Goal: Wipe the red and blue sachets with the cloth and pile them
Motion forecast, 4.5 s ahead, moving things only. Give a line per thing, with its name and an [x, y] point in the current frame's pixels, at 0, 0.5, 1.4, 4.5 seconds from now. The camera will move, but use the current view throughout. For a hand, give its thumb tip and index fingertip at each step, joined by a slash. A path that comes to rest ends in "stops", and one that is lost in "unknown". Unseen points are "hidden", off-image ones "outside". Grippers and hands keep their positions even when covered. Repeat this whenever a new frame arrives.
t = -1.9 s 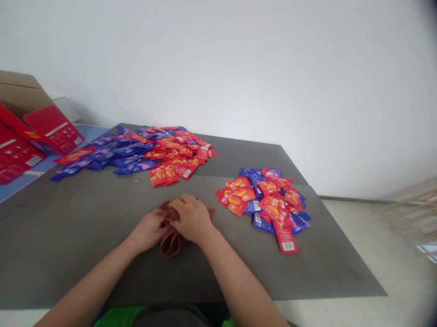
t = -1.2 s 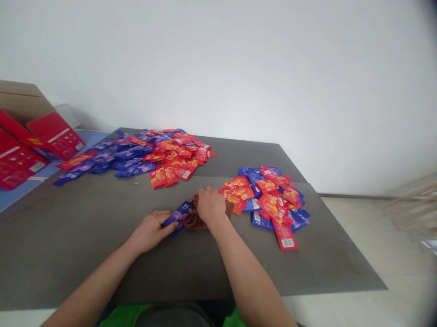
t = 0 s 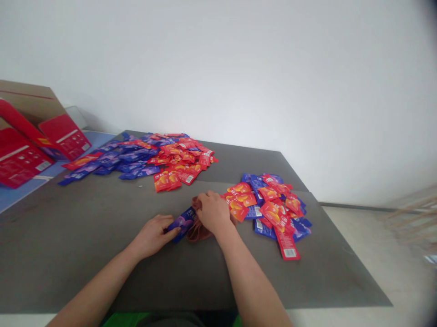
brown cloth: [203, 224] [206, 223] [192, 236] [216, 247]
blue sachet: [182, 223] [184, 223] [178, 227] [254, 168]
left hand: [181, 226]/[174, 234] [182, 226]/[173, 235] [181, 228]/[175, 235] [171, 178]/[161, 179]
right hand: [199, 205]/[199, 203] [204, 205]/[203, 202] [190, 219]/[190, 215] [206, 264]/[204, 254]

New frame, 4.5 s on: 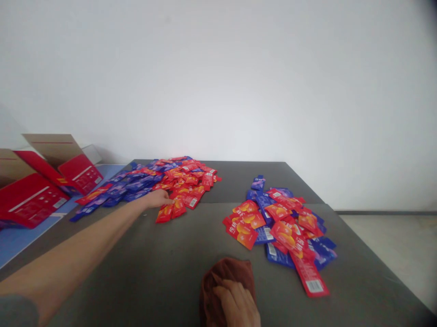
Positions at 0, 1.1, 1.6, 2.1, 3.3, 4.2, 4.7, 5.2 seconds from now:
brown cloth: [227, 283] [223, 296] [223, 296] [199, 300] [210, 287] [192, 301] [213, 285] [212, 289]
red sachet: [165, 211] [185, 249] [188, 262] [178, 274] [193, 263] [187, 269] [199, 275] [199, 278]
left hand: [175, 204]/[167, 206] [184, 244]/[181, 239] [188, 250]/[179, 253] [185, 259]/[181, 265] [198, 267]/[198, 267] [198, 274]/[197, 277] [198, 278]/[197, 283] [197, 277]/[197, 282]
right hand: [216, 307]/[213, 293] [220, 311]/[213, 296] [220, 311]/[213, 297] [189, 297]/[188, 284] [216, 258]/[218, 253] [197, 281]/[196, 271] [215, 259]/[215, 253] [213, 265]/[214, 259]

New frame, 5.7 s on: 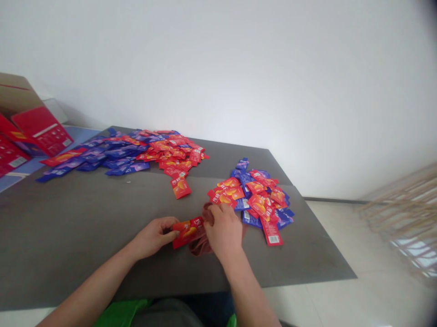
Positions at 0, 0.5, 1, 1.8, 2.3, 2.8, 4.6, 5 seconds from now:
brown cloth: [206, 234] [205, 236] [203, 237] [203, 244] [200, 245] [197, 245] [225, 250] [225, 250]
left hand: [180, 232]/[177, 238] [180, 231]/[179, 237] [180, 230]/[178, 235] [181, 229]/[175, 238] [180, 229]/[173, 238] [181, 229]/[174, 238] [178, 252]/[184, 236] [175, 248]/[186, 235]
right hand: [208, 218]/[208, 214] [204, 221]/[205, 217] [201, 221]/[204, 218] [204, 227]/[204, 223] [202, 227]/[201, 224] [199, 231]/[200, 226] [229, 237]/[231, 233] [229, 237]/[231, 235]

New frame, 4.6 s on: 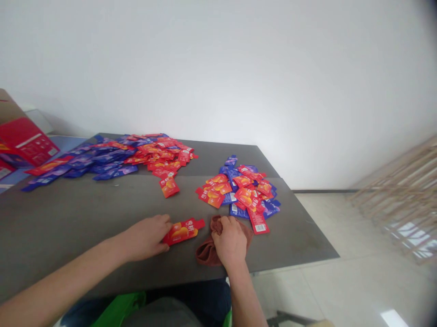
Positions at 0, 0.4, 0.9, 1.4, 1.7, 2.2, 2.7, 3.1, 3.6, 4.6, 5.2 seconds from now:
brown cloth: [215, 243] [215, 243] [215, 242] [173, 237] [199, 213] [199, 217] [200, 220] [189, 227] [189, 227] [178, 236] [182, 234]
red sachet: [183, 232] [183, 231] [184, 214] [194, 206] [177, 215] [177, 215] [177, 216] [175, 219] [174, 218] hidden hidden
left hand: [168, 248]/[174, 233] [165, 244]/[176, 232] [174, 219]/[171, 223] [171, 226]/[172, 225] [175, 220]/[168, 228] [174, 221]/[167, 229] [173, 222]/[167, 229] [173, 223]/[169, 228] stops
right hand: [219, 230]/[220, 227] [219, 231]/[220, 229] [220, 231]/[220, 228] [163, 231]/[167, 224] [197, 202]/[197, 199] [198, 206]/[198, 204] [201, 207]/[201, 205] [191, 215]/[190, 211] [192, 215]/[192, 212] [176, 224]/[178, 221] [178, 221]/[179, 219]

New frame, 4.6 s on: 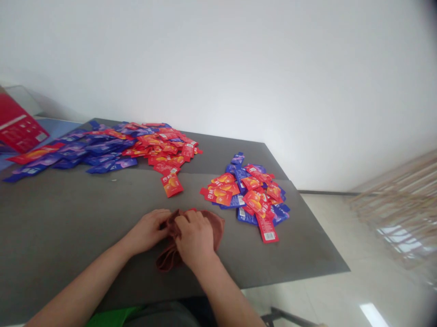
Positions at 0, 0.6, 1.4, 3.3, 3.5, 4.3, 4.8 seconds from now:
brown cloth: [181, 241] [185, 239] [208, 221] hidden [223, 238] stops
red sachet: hidden hidden [185, 220] [216, 170] stops
left hand: [176, 226]/[172, 230] [176, 224]/[173, 230] [178, 222]/[170, 231] [224, 162]/[223, 162] [196, 160]/[192, 160] [168, 172]/[164, 171] [167, 179]/[158, 178]
right hand: [179, 228]/[181, 224] [181, 224]/[183, 221] [210, 208]/[210, 205] unknown

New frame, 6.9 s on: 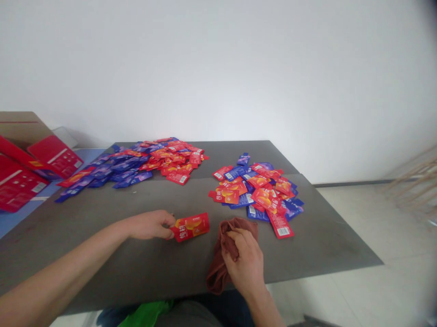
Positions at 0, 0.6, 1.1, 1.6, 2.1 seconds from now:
brown cloth: [228, 247] [213, 226] [209, 229] stops
right hand: [229, 246]/[226, 236] [214, 213]/[213, 209] [206, 216]/[206, 212] stops

